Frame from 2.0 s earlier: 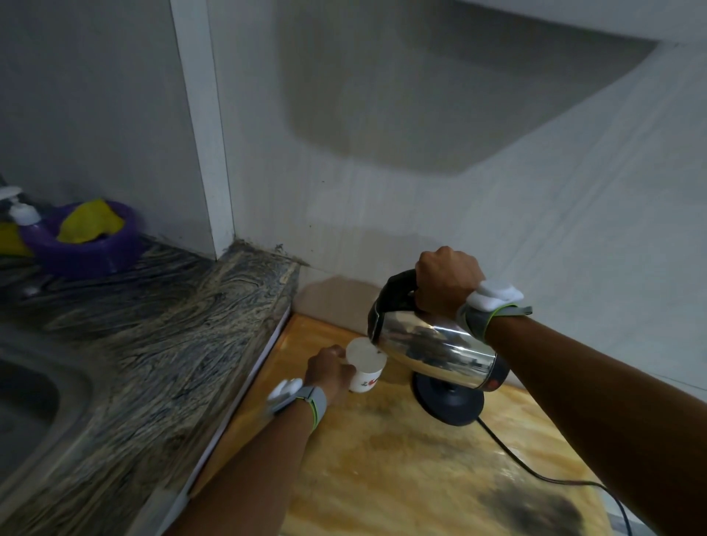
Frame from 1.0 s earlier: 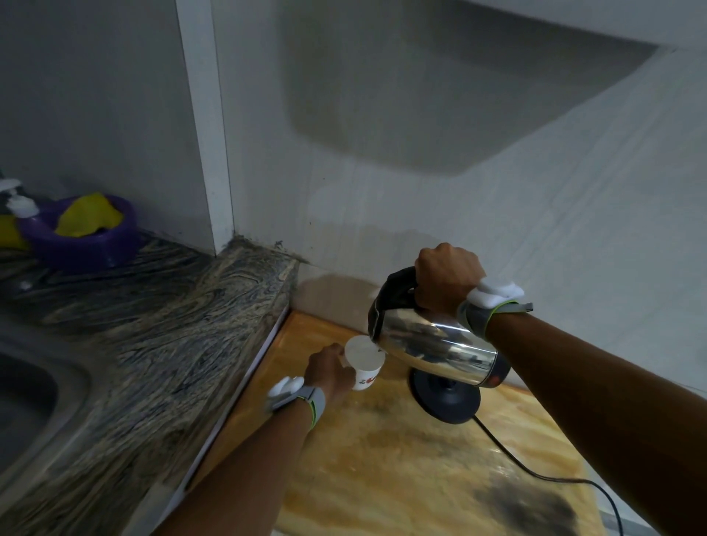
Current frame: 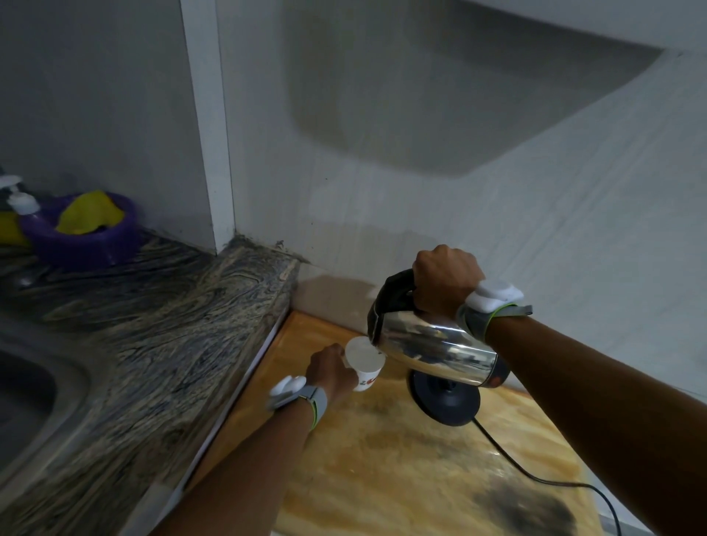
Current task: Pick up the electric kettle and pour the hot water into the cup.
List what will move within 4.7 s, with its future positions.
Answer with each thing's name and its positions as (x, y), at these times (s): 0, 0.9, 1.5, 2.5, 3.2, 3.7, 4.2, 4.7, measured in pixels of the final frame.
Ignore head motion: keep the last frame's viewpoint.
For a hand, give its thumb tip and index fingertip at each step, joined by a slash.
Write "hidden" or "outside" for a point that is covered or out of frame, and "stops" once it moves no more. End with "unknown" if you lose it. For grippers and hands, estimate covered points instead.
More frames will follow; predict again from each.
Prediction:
stainless steel electric kettle: (435, 339) (429, 339) (425, 337) (423, 332) (424, 333) (424, 335) (427, 332) (440, 340)
left hand: (349, 370)/(343, 350) (349, 370)/(343, 350) (348, 369)/(343, 351) (351, 370)/(343, 351) (350, 368)/(343, 351) (352, 369)/(342, 351) (347, 370)/(341, 353) (350, 351)/(342, 351)
right hand: (418, 298)/(431, 282) (414, 297)/(423, 283) (410, 294)/(420, 283) (402, 283)/(407, 276) (400, 284)/(407, 279) (402, 287)/(407, 279) (412, 285)/(422, 276) (452, 288)/(466, 285)

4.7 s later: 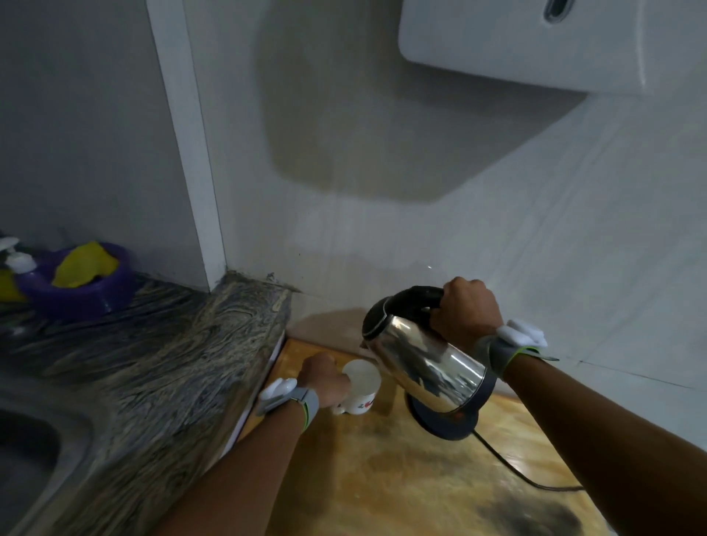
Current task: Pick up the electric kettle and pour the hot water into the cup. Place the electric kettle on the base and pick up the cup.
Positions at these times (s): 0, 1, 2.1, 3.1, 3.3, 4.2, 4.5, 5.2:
stainless steel electric kettle: (429, 358) (446, 343) (559, 377) (562, 407) stops
left hand: (345, 376)/(338, 376) (392, 299)/(402, 321) (509, 343)/(520, 355) (513, 376)/(526, 383) (508, 375)/(521, 380) (522, 323)/(517, 339) (500, 305)/(493, 314) (379, 324)/(374, 329)
right hand: (435, 307)/(448, 303) (507, 328)/(503, 332) (617, 368)/(616, 371) (608, 410)/(607, 409) (606, 413)/(605, 409) (623, 364)/(625, 357) (588, 334)/(596, 320) (432, 346)/(447, 319)

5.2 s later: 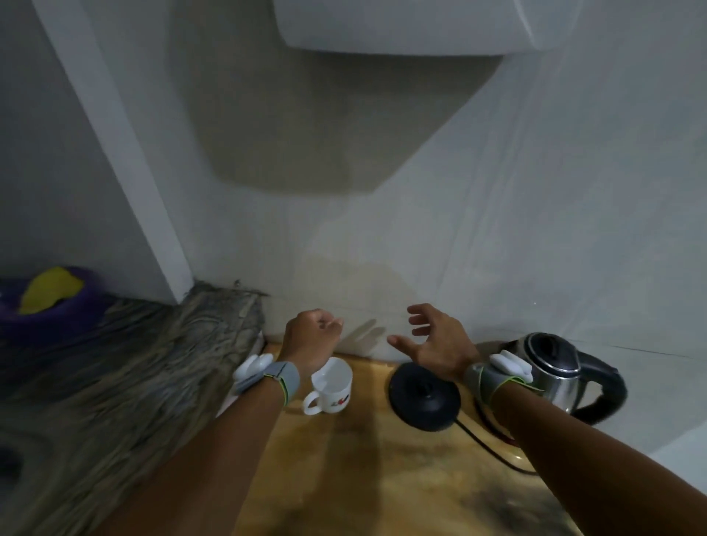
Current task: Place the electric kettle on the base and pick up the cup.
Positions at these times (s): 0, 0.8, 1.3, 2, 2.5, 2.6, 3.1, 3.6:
white mug with red print: (331, 386) (331, 386) (332, 383) (337, 370) (366, 356) (375, 361) (399, 408) (405, 461)
left hand: (339, 320)/(337, 325) (313, 358)/(321, 362) (317, 355)/(320, 372) (325, 338)/(325, 356) (355, 322)/(354, 341) (364, 327)/(363, 348) (387, 375)/(386, 394) (395, 426)/(393, 450)
right hand: (387, 336)/(408, 307) (325, 396)/(348, 351) (322, 397)/(340, 362) (325, 383)/(344, 348) (357, 369)/(373, 331) (367, 374)/(381, 334) (395, 427)/(401, 377) (404, 489)/(409, 431)

